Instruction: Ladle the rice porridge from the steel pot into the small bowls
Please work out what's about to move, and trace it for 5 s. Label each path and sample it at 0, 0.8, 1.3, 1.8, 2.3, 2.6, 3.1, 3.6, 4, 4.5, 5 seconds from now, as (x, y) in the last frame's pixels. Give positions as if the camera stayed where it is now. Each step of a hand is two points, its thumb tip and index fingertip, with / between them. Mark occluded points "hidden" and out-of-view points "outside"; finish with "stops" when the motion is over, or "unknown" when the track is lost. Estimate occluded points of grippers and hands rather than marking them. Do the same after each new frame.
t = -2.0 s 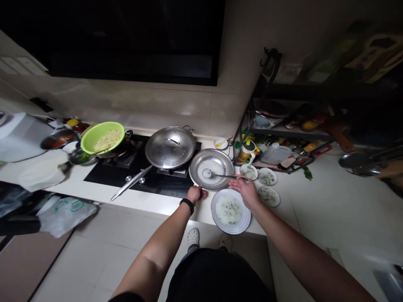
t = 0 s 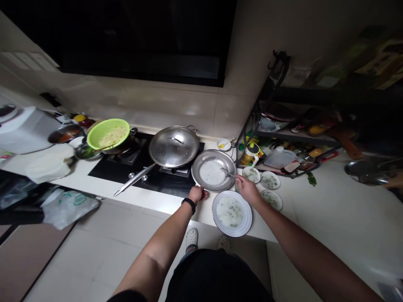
steel ladle: (232, 175) (230, 181) (253, 208) (245, 212) (245, 187) (231, 169) (218, 174) (224, 179) (247, 203) (245, 217) (239, 182)
right hand: (236, 180)/(234, 176) (244, 182)/(242, 184) (276, 214)/(272, 212) (266, 243)/(253, 230) (261, 201)/(255, 193) (237, 169)/(234, 168) (227, 172)/(225, 172) (237, 179)/(236, 179) (265, 205)/(261, 203) (266, 248)/(251, 237) (252, 198)/(244, 191)

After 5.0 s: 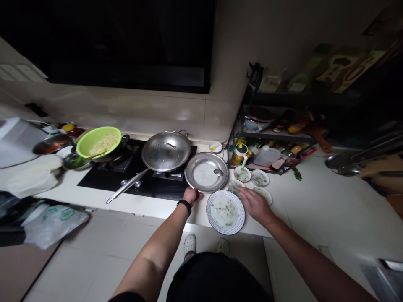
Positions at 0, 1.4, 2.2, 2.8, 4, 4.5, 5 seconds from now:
steel ladle: (229, 180) (225, 175) (239, 186) (245, 209) (228, 173) (227, 177) (232, 177)
right hand: (241, 194)/(234, 188) (236, 172)/(235, 174) (254, 189)/(253, 188) (262, 218)/(257, 214) (236, 179)/(231, 174) (236, 173)/(236, 176) (245, 177)/(245, 178)

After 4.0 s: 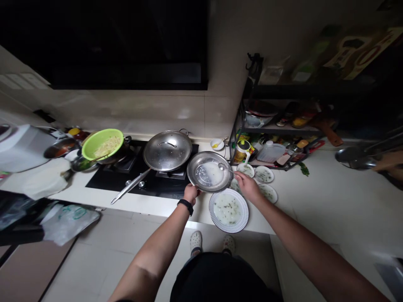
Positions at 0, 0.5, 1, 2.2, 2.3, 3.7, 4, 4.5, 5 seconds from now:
steel ladle: (230, 170) (229, 174) (234, 175) (242, 216) (242, 204) (233, 176) (246, 191) (247, 213) (242, 207)
right hand: (237, 176)/(233, 172) (238, 170)/(239, 174) (247, 175)/(247, 175) (264, 245)/(248, 235) (259, 226)/(247, 217) (247, 177)/(247, 177) (262, 194)/(261, 193) (262, 226)/(256, 219) (263, 232)/(249, 221)

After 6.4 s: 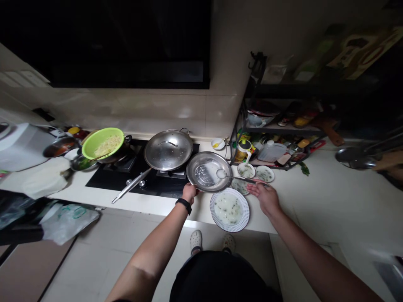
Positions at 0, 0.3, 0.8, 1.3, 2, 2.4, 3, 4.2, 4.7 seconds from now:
steel ladle: (239, 178) (252, 188) (266, 180) (262, 178) (224, 167) (228, 173) (240, 173) (275, 178) (226, 166)
right hand: (254, 181)/(253, 180) (269, 191)/(267, 189) (282, 184)/(282, 184) (266, 192)/(260, 186) (230, 173)/(226, 170) (237, 171)/(237, 172) (256, 176)/(255, 175) (282, 198)/(276, 191) (233, 172)/(230, 168)

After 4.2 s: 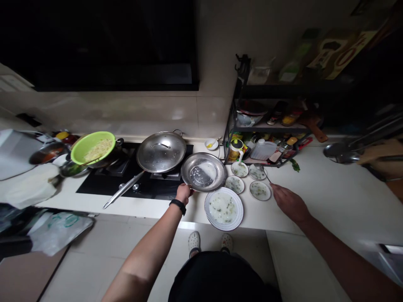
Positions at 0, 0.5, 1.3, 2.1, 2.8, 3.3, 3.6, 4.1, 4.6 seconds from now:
steel ladle: (266, 175) (218, 165) (222, 168) (277, 174) (246, 170) (215, 169) (215, 169) (230, 174) (247, 204)
right hand: (273, 194)/(267, 188) (225, 171)/(222, 167) (234, 168)/(234, 168) (289, 176)/(287, 176) (255, 178)/(251, 171) (218, 172)/(216, 169) (224, 168)/(224, 169) (243, 175)/(243, 175) (264, 207)/(261, 206)

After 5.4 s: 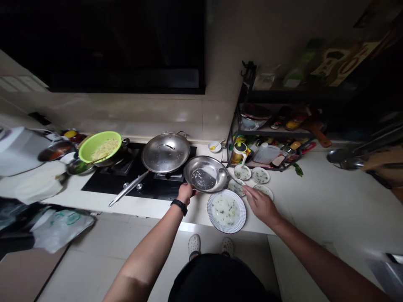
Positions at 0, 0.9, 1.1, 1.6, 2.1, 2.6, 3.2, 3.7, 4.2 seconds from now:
steel ladle: (236, 181) (220, 171) (229, 175) (239, 214) (230, 180) (222, 172) (231, 179) (240, 186) (238, 214)
left hand: (196, 184)/(194, 183) (194, 182)/(193, 180) (194, 181)/(193, 180) (195, 181)/(193, 181) (196, 180)/(194, 180) (195, 177)/(194, 176) (193, 172)/(192, 171) (189, 170)/(189, 170) (186, 176)/(185, 177)
right hand: (247, 194)/(240, 187) (231, 170)/(231, 171) (242, 176)/(241, 177) (257, 236)/(248, 228) (240, 193)/(233, 186) (227, 174)/(225, 173) (242, 178)/(242, 179) (255, 186)/(254, 186) (260, 239)/(248, 230)

